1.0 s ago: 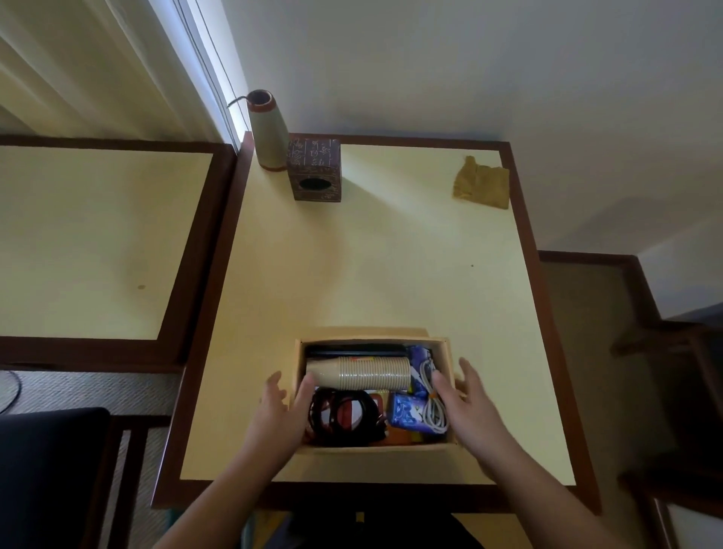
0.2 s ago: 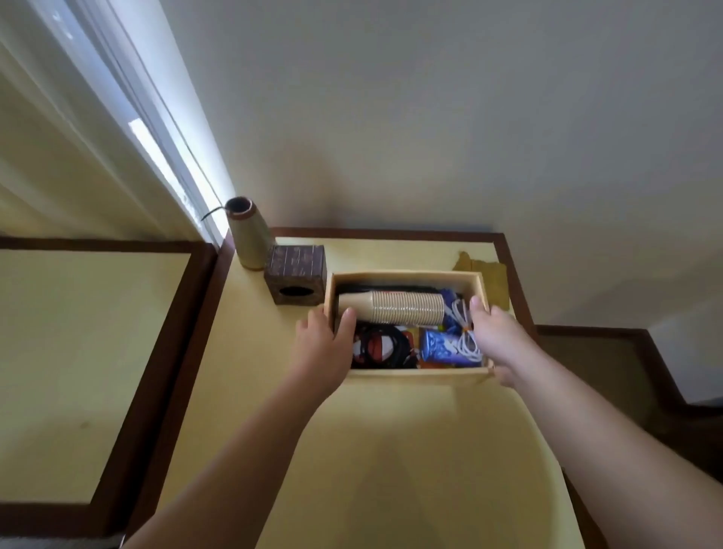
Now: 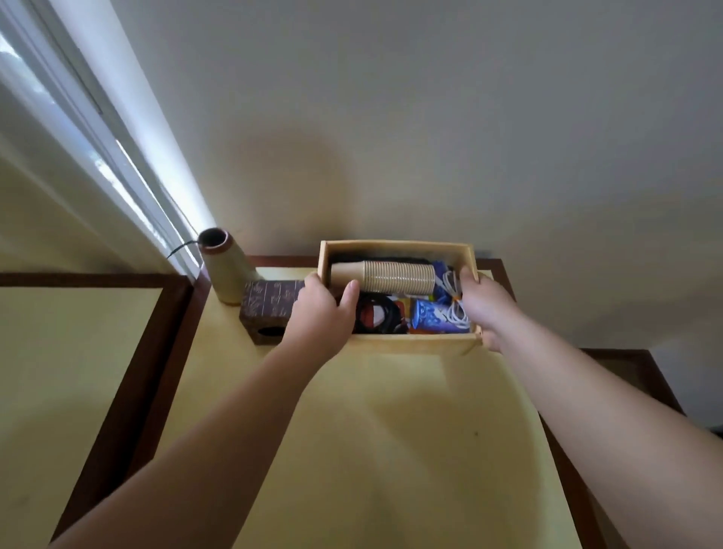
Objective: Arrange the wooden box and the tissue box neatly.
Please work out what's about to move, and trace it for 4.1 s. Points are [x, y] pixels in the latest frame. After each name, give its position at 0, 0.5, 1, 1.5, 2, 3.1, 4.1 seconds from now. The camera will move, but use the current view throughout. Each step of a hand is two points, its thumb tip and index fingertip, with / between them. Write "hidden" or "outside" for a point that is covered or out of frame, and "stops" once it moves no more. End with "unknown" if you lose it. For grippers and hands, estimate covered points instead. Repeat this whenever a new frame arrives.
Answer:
light wooden box with supplies: [399, 294] [373, 271] stops
dark brown tissue box: [271, 311] [271, 311] [271, 311] [273, 314] [271, 338] [281, 274] [273, 275]
left hand: [354, 281]/[329, 286] [342, 255]/[315, 268] [271, 287]/[258, 285] [245, 326]/[240, 310] [251, 353]/[235, 335] [280, 317]/[268, 272] [275, 317]/[254, 271]
right hand: [465, 264]/[458, 280] [424, 247]/[418, 262] [397, 274]/[392, 268] [272, 346]/[289, 304] [268, 361]/[289, 313] [303, 291]/[306, 254] [286, 296]/[303, 252]

